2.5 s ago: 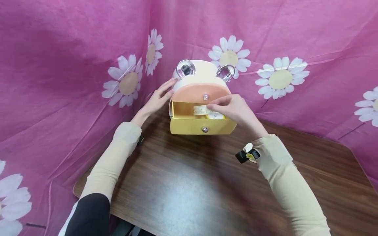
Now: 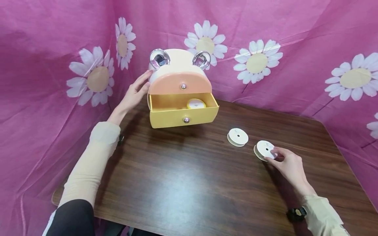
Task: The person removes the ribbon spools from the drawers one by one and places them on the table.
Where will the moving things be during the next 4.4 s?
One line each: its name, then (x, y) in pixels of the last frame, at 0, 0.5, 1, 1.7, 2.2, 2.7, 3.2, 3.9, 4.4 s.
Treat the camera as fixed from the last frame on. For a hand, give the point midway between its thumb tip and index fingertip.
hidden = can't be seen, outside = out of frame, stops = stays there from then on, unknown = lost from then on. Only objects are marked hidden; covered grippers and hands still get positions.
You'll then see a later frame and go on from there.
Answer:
yellow ribbon spool: (196, 104) (196, 104) (196, 104) (191, 105) (191, 104) (190, 105) (190, 104) (189, 105) (187, 105)
right hand: (275, 157) (268, 132) (208, 105) (200, 109) stops

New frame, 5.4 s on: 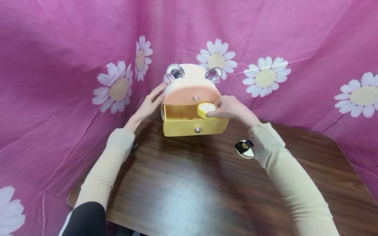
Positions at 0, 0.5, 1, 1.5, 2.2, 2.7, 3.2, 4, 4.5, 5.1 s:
yellow ribbon spool: (207, 110) (248, 114) (274, 128) (271, 138) (268, 142) stops
right hand: (220, 113) (256, 118) (281, 133) (279, 145) (276, 150) (276, 150) (271, 133) (208, 135) (200, 132) (198, 128)

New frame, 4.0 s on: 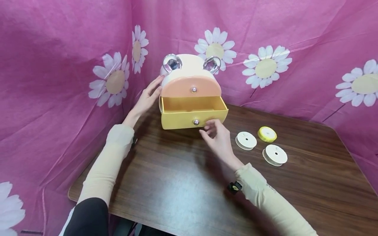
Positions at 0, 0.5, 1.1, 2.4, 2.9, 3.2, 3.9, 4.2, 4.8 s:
yellow drawer with silver knob: (194, 114) (194, 115) (191, 112) (190, 105) stops
right hand: (207, 128) (199, 124) (196, 121) (194, 107) (194, 108) (194, 118) (191, 119) (191, 119) (191, 122)

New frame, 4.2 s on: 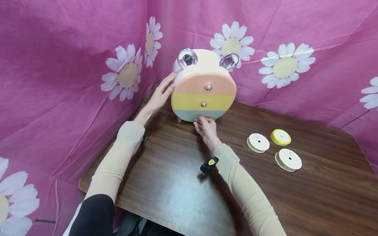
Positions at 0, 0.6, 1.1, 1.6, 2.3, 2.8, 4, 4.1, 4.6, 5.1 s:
pale green drawer with silver knob: (200, 115) (200, 118) (201, 122) (203, 127) (202, 130) stops
right hand: (202, 117) (203, 120) (204, 127) (205, 135) (205, 141) (210, 138) (206, 125) stops

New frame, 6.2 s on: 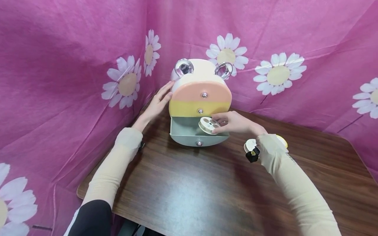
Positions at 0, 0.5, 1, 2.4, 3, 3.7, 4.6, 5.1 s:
white ribbon spool with four holes: (209, 125) (237, 129) (262, 158) (262, 175) stops
pale green drawer with silver knob: (198, 135) (198, 135) (198, 135) (198, 135) (198, 135) (199, 134) (198, 125) (197, 122)
right hand: (216, 126) (245, 129) (269, 159) (270, 176) (217, 155) (202, 143) (201, 131) (200, 126)

